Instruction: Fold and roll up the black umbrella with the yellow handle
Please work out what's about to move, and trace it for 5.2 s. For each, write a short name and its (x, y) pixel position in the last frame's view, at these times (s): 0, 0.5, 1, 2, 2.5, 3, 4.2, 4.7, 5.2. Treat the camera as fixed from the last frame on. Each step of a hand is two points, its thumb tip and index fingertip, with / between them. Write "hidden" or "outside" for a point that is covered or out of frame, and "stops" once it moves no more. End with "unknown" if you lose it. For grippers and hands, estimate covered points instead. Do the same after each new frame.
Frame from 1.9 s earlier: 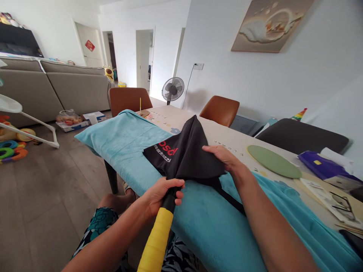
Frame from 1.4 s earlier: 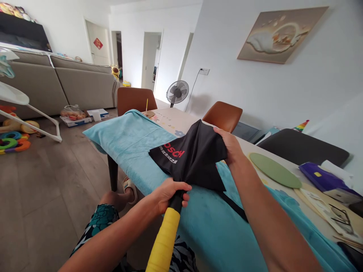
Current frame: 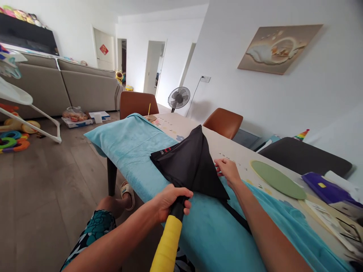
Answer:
black umbrella with yellow handle: (190, 165) (192, 165) (194, 164) (190, 166) (193, 165) (202, 164) (190, 163) (190, 160) (190, 164)
left hand: (193, 193)/(184, 191) (193, 193)/(186, 191) (193, 193)/(185, 190) (192, 192)/(189, 192) (195, 186)/(194, 185) (190, 192)/(192, 195) (184, 181)/(185, 184) (186, 177)/(188, 180) (178, 186)/(181, 191)
right hand: (215, 160)/(215, 163) (208, 164)/(216, 172) (218, 159)/(219, 163) (175, 155)/(176, 156) (172, 163)/(180, 168) (172, 165)/(173, 166) (182, 193)/(180, 195) (183, 191)/(177, 178) (198, 179)/(191, 172)

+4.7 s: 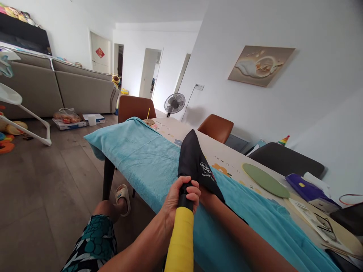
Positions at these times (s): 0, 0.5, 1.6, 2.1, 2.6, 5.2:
black umbrella with yellow handle: (192, 162) (191, 167) (189, 166) (196, 159) (195, 152) (200, 165)
left hand: (190, 178)/(191, 180) (182, 187)/(184, 191) (186, 189)/(183, 195) (207, 173)/(208, 179) (211, 164)/(212, 169) (184, 183)/(185, 190)
right hand: (185, 191)/(179, 180) (197, 181)/(191, 174) (205, 182)/(204, 169) (211, 205)/(217, 219) (200, 161)/(201, 166) unknown

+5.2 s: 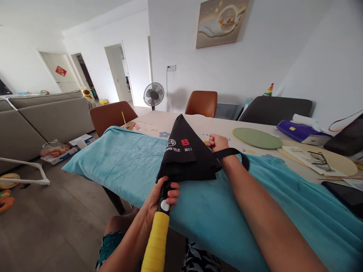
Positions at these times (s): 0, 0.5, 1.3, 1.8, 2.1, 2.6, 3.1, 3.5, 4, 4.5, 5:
left hand: (169, 177)/(169, 184) (170, 173)/(171, 182) (168, 171)/(175, 182) (176, 181)/(174, 184) (176, 181)/(175, 184) stops

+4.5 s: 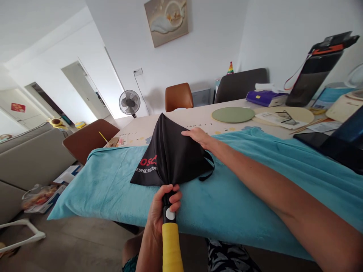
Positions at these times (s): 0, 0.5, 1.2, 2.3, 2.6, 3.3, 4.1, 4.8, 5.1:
black umbrella with yellow handle: (169, 154) (167, 155) (162, 152) (164, 156) (163, 155) (164, 156) (166, 154) (163, 156) (162, 158)
right hand: (181, 134)/(184, 137) (164, 132)/(164, 132) (129, 169)/(131, 169) (168, 155)/(162, 159) (164, 173)/(162, 180) (180, 139)/(177, 141) (182, 137)/(184, 139) (161, 137)/(162, 138) (143, 157)/(143, 159)

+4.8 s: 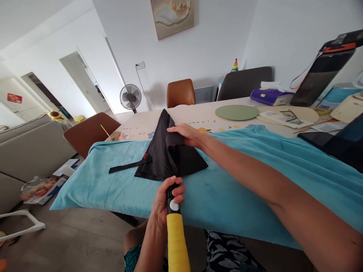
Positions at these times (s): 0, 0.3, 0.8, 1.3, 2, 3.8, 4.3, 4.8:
black umbrella with yellow handle: (169, 150) (167, 152) (164, 155) (166, 151) (160, 153) (183, 195) (180, 200) (161, 205)
left hand: (176, 177)/(175, 182) (175, 177)/(174, 182) (175, 177)/(174, 181) (175, 177)/(173, 182) (174, 178)/(176, 173) outside/(122, 242) (151, 243)/(144, 205) unknown
right hand: (167, 131)/(168, 132) (147, 151)/(147, 153) (145, 150)/(146, 152) (191, 146)/(197, 148) (164, 145)/(168, 144) (154, 222)/(149, 222) (152, 220)/(148, 220) (157, 223)/(147, 213)

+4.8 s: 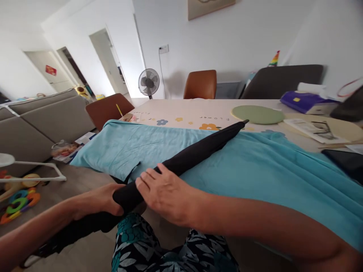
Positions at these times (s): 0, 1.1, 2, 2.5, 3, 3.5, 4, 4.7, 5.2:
black umbrella with yellow handle: (153, 178) (140, 155) (155, 161) (159, 162) (174, 156) (173, 155) (171, 156) (173, 162) (169, 162)
right hand: (146, 190)/(140, 181) (157, 159)/(154, 153) (164, 163)/(150, 153) (169, 163)/(166, 162) (170, 156)/(163, 157) (170, 153)/(164, 154) (172, 154)/(166, 155) (176, 171)/(172, 168) (175, 173)/(173, 169)

